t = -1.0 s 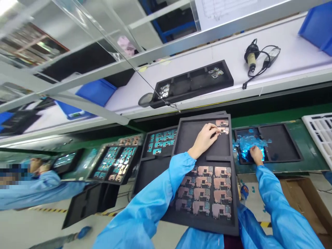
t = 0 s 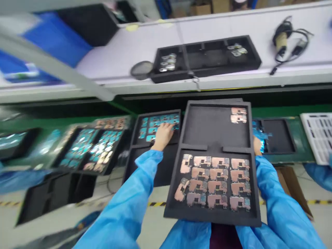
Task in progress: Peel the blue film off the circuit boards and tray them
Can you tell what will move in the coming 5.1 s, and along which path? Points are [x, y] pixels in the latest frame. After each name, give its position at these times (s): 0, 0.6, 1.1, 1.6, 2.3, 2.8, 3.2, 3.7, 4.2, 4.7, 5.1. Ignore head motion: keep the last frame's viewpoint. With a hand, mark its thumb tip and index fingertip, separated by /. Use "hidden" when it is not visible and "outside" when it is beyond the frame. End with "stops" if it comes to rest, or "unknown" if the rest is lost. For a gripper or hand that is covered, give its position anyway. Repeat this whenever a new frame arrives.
copper-faced circuit board: hidden [155, 131] [227, 183] [232, 180] [212, 166] [238, 129] [238, 127] stops
copper-faced circuit board: hidden hidden hidden hidden hidden hidden hidden hidden [162, 130] [201, 167] [232, 190]
blue film piece: hidden [155, 131] [229, 187] [234, 184] [230, 201] [282, 163] [256, 142] [256, 139] hidden hidden hidden
blue film piece: hidden hidden hidden hidden hidden hidden hidden hidden [162, 130] [201, 169] [234, 194]
left hand: [173, 131]/[177, 128] [164, 131]/[157, 130] [229, 189]/[228, 179] [234, 183]/[234, 173] [215, 174]/[212, 165] [238, 128]/[240, 125] [237, 131]/[237, 130] [159, 120]/[163, 119] [164, 132]/[166, 129] [199, 171]/[194, 162] [236, 192]/[235, 189]
right hand: [248, 133]/[249, 136] [275, 150]/[271, 147] [228, 185]/[227, 176] [241, 180]/[237, 175] [244, 209]/[237, 216] [282, 165]/[279, 162] [255, 142]/[254, 143] [256, 140]/[257, 138] [266, 157]/[266, 156] [244, 186]/[243, 173] [239, 192]/[236, 189]

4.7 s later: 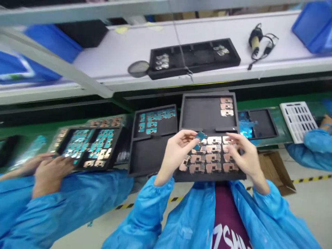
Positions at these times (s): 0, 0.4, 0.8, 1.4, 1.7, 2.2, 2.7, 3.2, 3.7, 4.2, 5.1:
copper-faced circuit board: [199, 139] [224, 153] [233, 149] [219, 143] [225, 125] [227, 122] stops
copper-faced circuit board: hidden hidden hidden hidden hidden hidden hidden hidden [163, 118] [218, 150] [225, 148]
blue film piece: [199, 139] [224, 153] [233, 149] [221, 151] [253, 146] [245, 129] [246, 129] hidden hidden hidden hidden
blue film piece: hidden hidden hidden hidden hidden hidden hidden hidden [160, 117] [219, 151] [226, 149]
left hand: [198, 139]/[194, 136] [225, 150]/[224, 150] [232, 148]/[232, 145] [218, 144]/[214, 140] [228, 123]/[225, 122] [225, 124]/[223, 121] [199, 116]/[200, 115] unknown
right hand: [231, 146]/[230, 139] [227, 150]/[225, 151] [238, 147]/[237, 142] [235, 163]/[229, 161] [257, 147]/[256, 145] [244, 129]/[244, 131] [245, 128]/[245, 128] [252, 144]/[252, 144] [260, 146]/[258, 144] [219, 148]/[218, 146] [232, 148]/[228, 144]

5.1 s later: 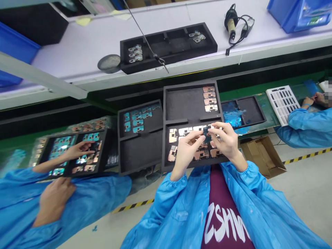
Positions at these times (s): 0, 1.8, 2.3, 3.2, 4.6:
copper-faced circuit board: [206, 133] [196, 91] stops
blue film piece: [206, 133] [229, 118] hidden hidden hidden
left hand: [206, 136]/[206, 132] [176, 92]/[178, 89] [145, 116]/[149, 111] [196, 131]/[197, 133] [195, 125]/[197, 123]
right hand: [212, 132]/[207, 128] [229, 118]/[230, 118] [234, 122]/[237, 121] [199, 130]/[198, 133] [206, 140]/[197, 139]

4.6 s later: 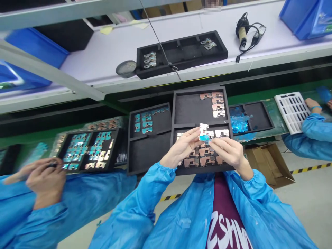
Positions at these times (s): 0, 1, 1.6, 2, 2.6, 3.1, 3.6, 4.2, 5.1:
copper-faced circuit board: [204, 132] [204, 104] stops
copper-faced circuit board: hidden hidden hidden [145, 115] [216, 144] [216, 147] [220, 148] [200, 118] [206, 108]
blue film piece: [205, 138] [238, 127] hidden hidden hidden hidden hidden hidden hidden
blue film piece: hidden hidden hidden [146, 113] [216, 144] [216, 147] [221, 148] [234, 149] [239, 124]
left hand: [203, 131]/[205, 129] [200, 105]/[202, 101] [146, 125]/[146, 125] [193, 116]/[191, 118] [216, 150]/[216, 145] [217, 143]/[214, 150] [221, 145]/[220, 141] [202, 118]/[200, 117] [204, 111]/[205, 111]
right hand: [214, 147]/[206, 146] [238, 126]/[238, 127] [242, 129]/[243, 128] [255, 138]/[252, 137] [220, 141]/[218, 145] [223, 142]/[219, 137] [225, 141]/[221, 142] [235, 150]/[235, 151] [239, 124]/[238, 125]

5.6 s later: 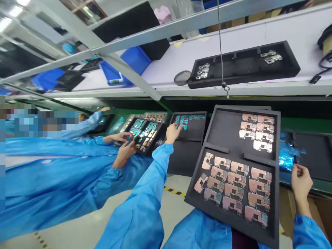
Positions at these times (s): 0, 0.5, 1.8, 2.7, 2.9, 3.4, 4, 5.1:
copper-faced circuit board: hidden hidden [261, 200] [249, 152] [246, 142] stops
blue film piece: hidden hidden [265, 207] [310, 216] [319, 205] [284, 160] hidden hidden
right hand: [294, 166]/[294, 166] [310, 210]/[303, 208] [274, 206]/[270, 201] [312, 226]/[311, 223] [327, 211]/[323, 206] [285, 161]/[283, 162] [291, 162]/[294, 158] [234, 200]/[233, 180]

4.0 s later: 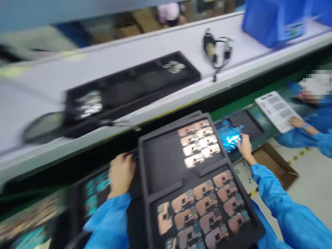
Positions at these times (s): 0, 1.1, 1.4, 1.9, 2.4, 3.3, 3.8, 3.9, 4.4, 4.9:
copper-faced circuit board: hidden outside outside outside [236, 246] [175, 139] [173, 137] [171, 139] stops
blue film piece: hidden [203, 245] [216, 248] [227, 244] [234, 240] [257, 173] [234, 140] [233, 141] hidden hidden
left hand: [138, 163]/[141, 161] outside/[200, 235] outside/[209, 242] [222, 240]/[221, 234] [233, 246]/[225, 216] [170, 140]/[174, 137] [169, 143]/[170, 138] [153, 151]/[154, 143] [125, 172]/[131, 169] [126, 173]/[121, 176]
right hand: [240, 141]/[240, 137] outside/[193, 242] [222, 248]/[212, 229] [234, 236]/[222, 226] [239, 225]/[233, 230] [262, 174]/[259, 170] [232, 139]/[232, 142] [231, 140]/[232, 142] [242, 144]/[242, 140] [262, 178]/[261, 175]

